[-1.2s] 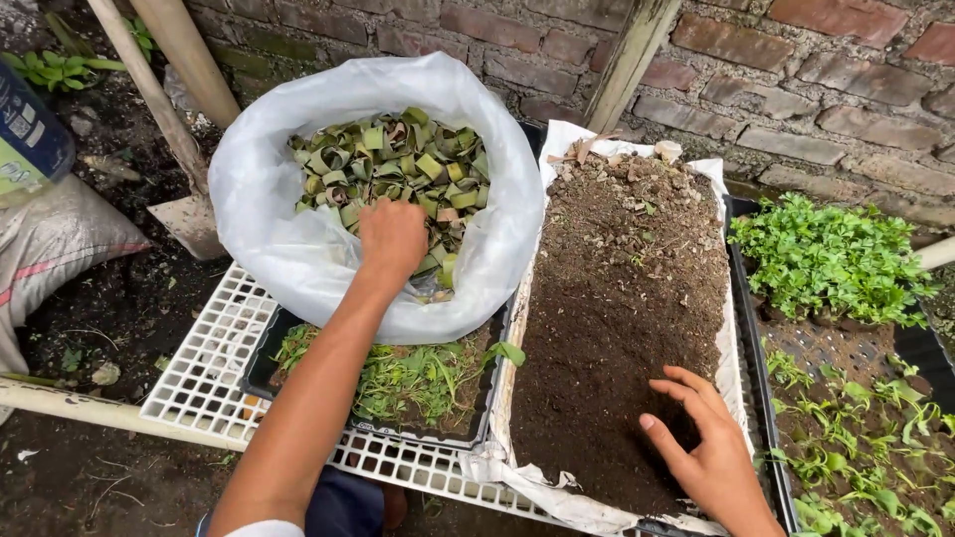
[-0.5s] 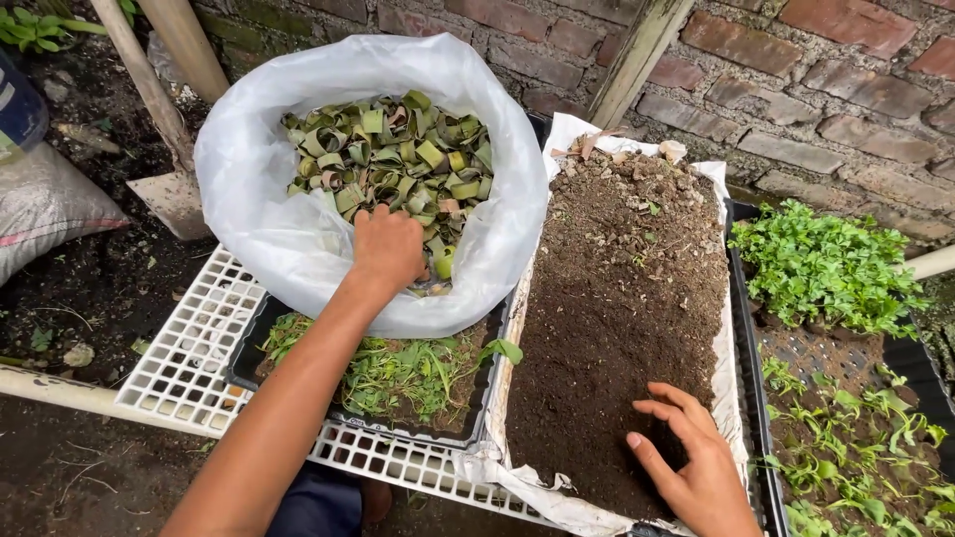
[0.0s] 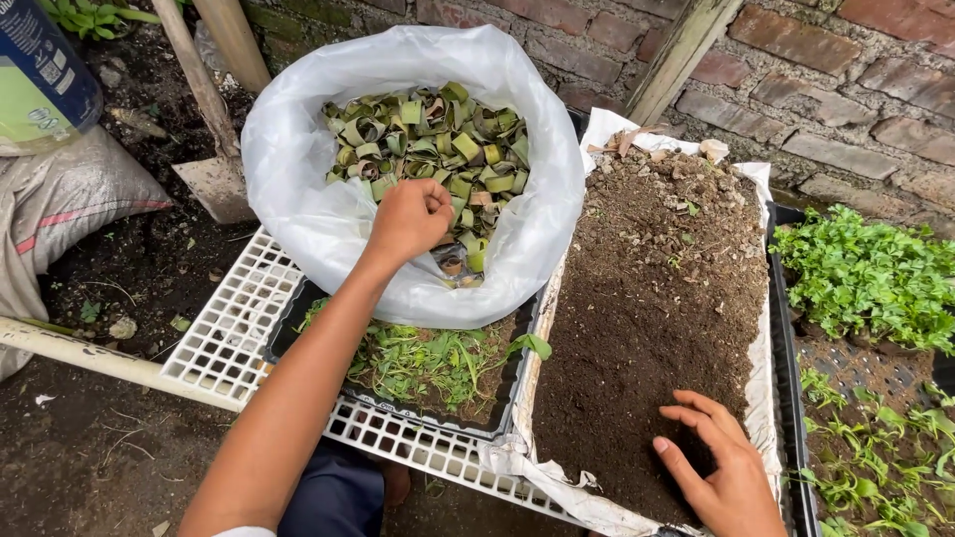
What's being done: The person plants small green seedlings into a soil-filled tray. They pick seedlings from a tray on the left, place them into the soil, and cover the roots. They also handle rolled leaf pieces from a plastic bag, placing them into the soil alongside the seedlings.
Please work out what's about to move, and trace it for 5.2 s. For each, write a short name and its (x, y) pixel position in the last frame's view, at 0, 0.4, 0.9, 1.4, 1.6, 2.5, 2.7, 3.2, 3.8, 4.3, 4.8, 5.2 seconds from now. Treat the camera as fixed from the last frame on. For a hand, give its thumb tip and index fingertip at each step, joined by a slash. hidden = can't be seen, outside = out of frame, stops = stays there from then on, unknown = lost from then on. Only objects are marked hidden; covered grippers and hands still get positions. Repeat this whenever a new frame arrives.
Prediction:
rolled green leaf ring: hidden hidden hidden hidden hidden (564, 300) (559, 301) (556, 310) (553, 342) (547, 347) (552, 360) (566, 364)
left hand: (447, 210)/(452, 215) (485, 236)/(454, 258) (452, 215)/(457, 220) (469, 262)/(471, 266) (467, 244)/(472, 246) (546, 314)/(547, 319) (542, 310)/(545, 315) (536, 321)/(535, 333) (534, 356)/(537, 353) (532, 360)/(538, 357) (539, 375)/(541, 371) (549, 369)/(544, 381)
right hand: (660, 444)/(660, 415) (654, 446)/(652, 416) (648, 446)/(646, 417) (650, 450)/(649, 420) (652, 448)/(650, 420) (560, 403)/(579, 347) (588, 409)/(585, 377) (651, 359)/(636, 340) (589, 464)/(603, 364) (571, 447)/(582, 357) (640, 391)/(663, 327) (551, 394)/(570, 331)

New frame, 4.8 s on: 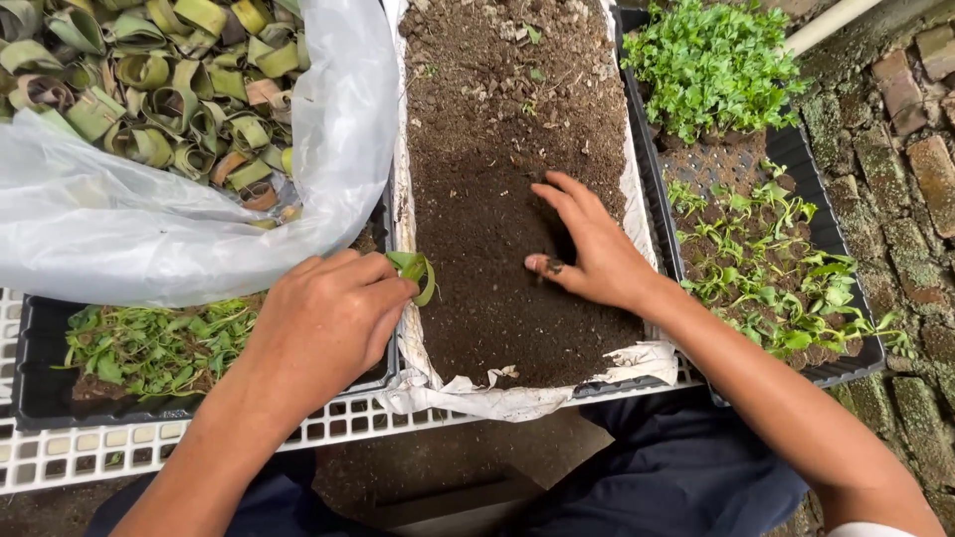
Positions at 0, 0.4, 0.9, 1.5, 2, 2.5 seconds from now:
rolled green leaf ring: (415, 276) (430, 276) (433, 284) (494, 270) (505, 265) (501, 265)
left hand: (406, 299)/(409, 293) (412, 291)/(412, 304) (419, 299)/(418, 309) (476, 283)/(480, 287) (410, 242)/(429, 209) (172, 281)/(171, 256)
right hand: (524, 268)/(530, 190) (436, 306)/(435, 229) (458, 314)/(452, 255) (584, 239)/(571, 200) (508, 301)/(515, 232) (483, 294)/(484, 246)

